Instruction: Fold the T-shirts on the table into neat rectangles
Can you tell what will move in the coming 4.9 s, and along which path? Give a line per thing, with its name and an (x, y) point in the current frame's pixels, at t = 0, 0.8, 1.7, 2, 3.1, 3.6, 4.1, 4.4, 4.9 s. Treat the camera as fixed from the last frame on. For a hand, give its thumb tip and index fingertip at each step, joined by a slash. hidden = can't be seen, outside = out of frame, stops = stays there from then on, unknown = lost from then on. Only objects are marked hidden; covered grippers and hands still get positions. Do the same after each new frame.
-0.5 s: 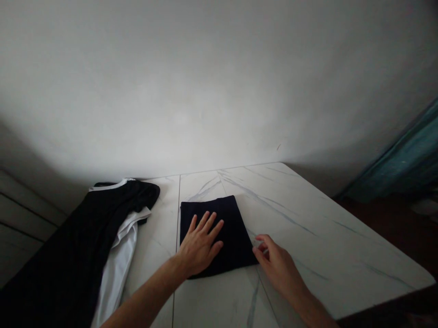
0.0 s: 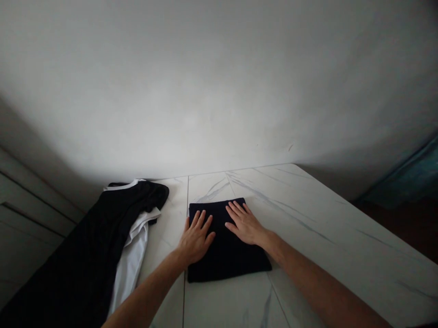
folded navy T-shirt: (224, 240) (222, 240) (223, 240) (222, 240) (224, 241) (225, 241) (249, 228) (310, 216) (314, 216)
left hand: (212, 231)/(211, 214) (192, 272)/(191, 285) (213, 222)/(208, 208) (205, 220)/(201, 207) unknown
right hand: (224, 223)/(224, 207) (225, 224)/(224, 207) (223, 222)/(225, 204) (232, 211)/(234, 198) (235, 211)/(237, 213) (246, 245)/(249, 245) (272, 225)/(265, 214) (336, 221)/(330, 219) unknown

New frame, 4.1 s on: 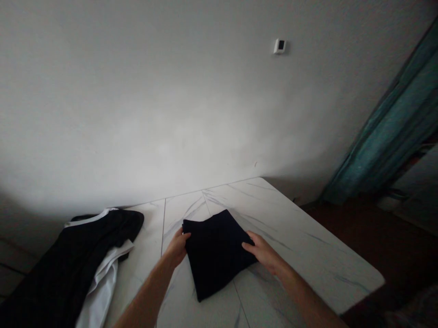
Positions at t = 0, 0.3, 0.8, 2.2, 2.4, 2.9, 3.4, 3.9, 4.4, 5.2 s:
folded navy T-shirt: (218, 251) (271, 229) (274, 227) (264, 189) (265, 190) (268, 188) (253, 195) stops
black T-shirt: (58, 278) (58, 278) (58, 278) (58, 278) (58, 278) (58, 278) (58, 278) (58, 278) outside (193, 294)
left hand: (193, 235)/(193, 226) (242, 216)/(239, 211) (245, 212)/(242, 213) (269, 208)/(265, 199) (268, 208)/(264, 199) unknown
right hand: (240, 243)/(236, 233) (292, 230)/(289, 228) unknown

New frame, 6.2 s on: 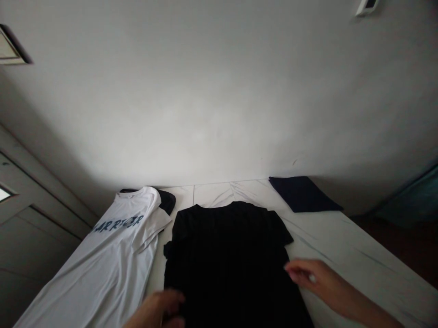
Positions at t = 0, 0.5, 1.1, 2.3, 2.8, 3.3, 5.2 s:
black T-shirt: (229, 278) (227, 270) (224, 268) (231, 320) (243, 283) (251, 257) (232, 252)
right hand: (291, 274)/(284, 269) (252, 207)/(252, 207) (250, 204)/(251, 206) (297, 220)/(291, 222) unknown

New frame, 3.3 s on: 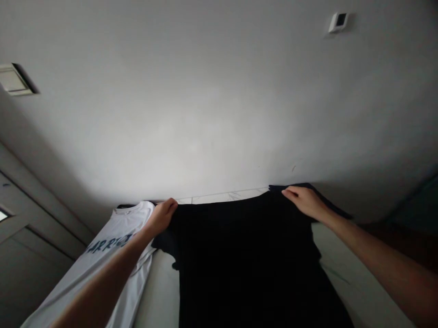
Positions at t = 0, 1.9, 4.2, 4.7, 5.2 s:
black T-shirt: (250, 278) (231, 272) (244, 247) (244, 249) (240, 264)
left hand: (177, 204)/(177, 211) outside/(181, 327) unknown
right hand: (280, 189)/(287, 199) (307, 304)/(305, 302) (175, 227)/(173, 225) (178, 218)/(177, 217) (212, 207)/(210, 207)

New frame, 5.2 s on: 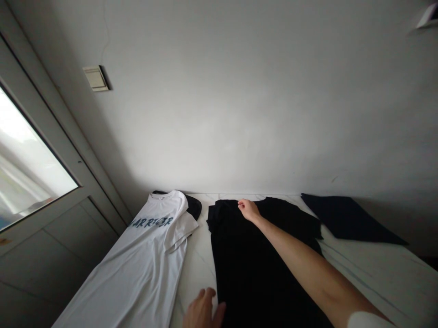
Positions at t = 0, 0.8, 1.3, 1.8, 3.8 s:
black T-shirt: (267, 264) (262, 248) (258, 248) (259, 251) (266, 256)
left hand: (215, 290)/(215, 285) (209, 204)/(209, 204) (205, 204)/(202, 208) (199, 200)/(200, 203) (276, 190)/(275, 190)
right hand: (241, 205)/(238, 204) (231, 196)/(229, 198) (227, 192)/(225, 193) (225, 196)/(224, 193) (315, 209)/(313, 205)

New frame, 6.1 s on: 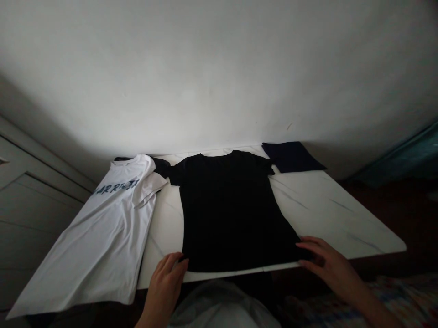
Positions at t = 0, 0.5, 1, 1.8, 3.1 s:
black T-shirt: (229, 210) (228, 214) (228, 216) (225, 209) (228, 201)
right hand: (299, 255)/(296, 246) (312, 261)/(302, 256) (277, 248)/(266, 232) (234, 165)/(234, 158) (233, 149)/(233, 150)

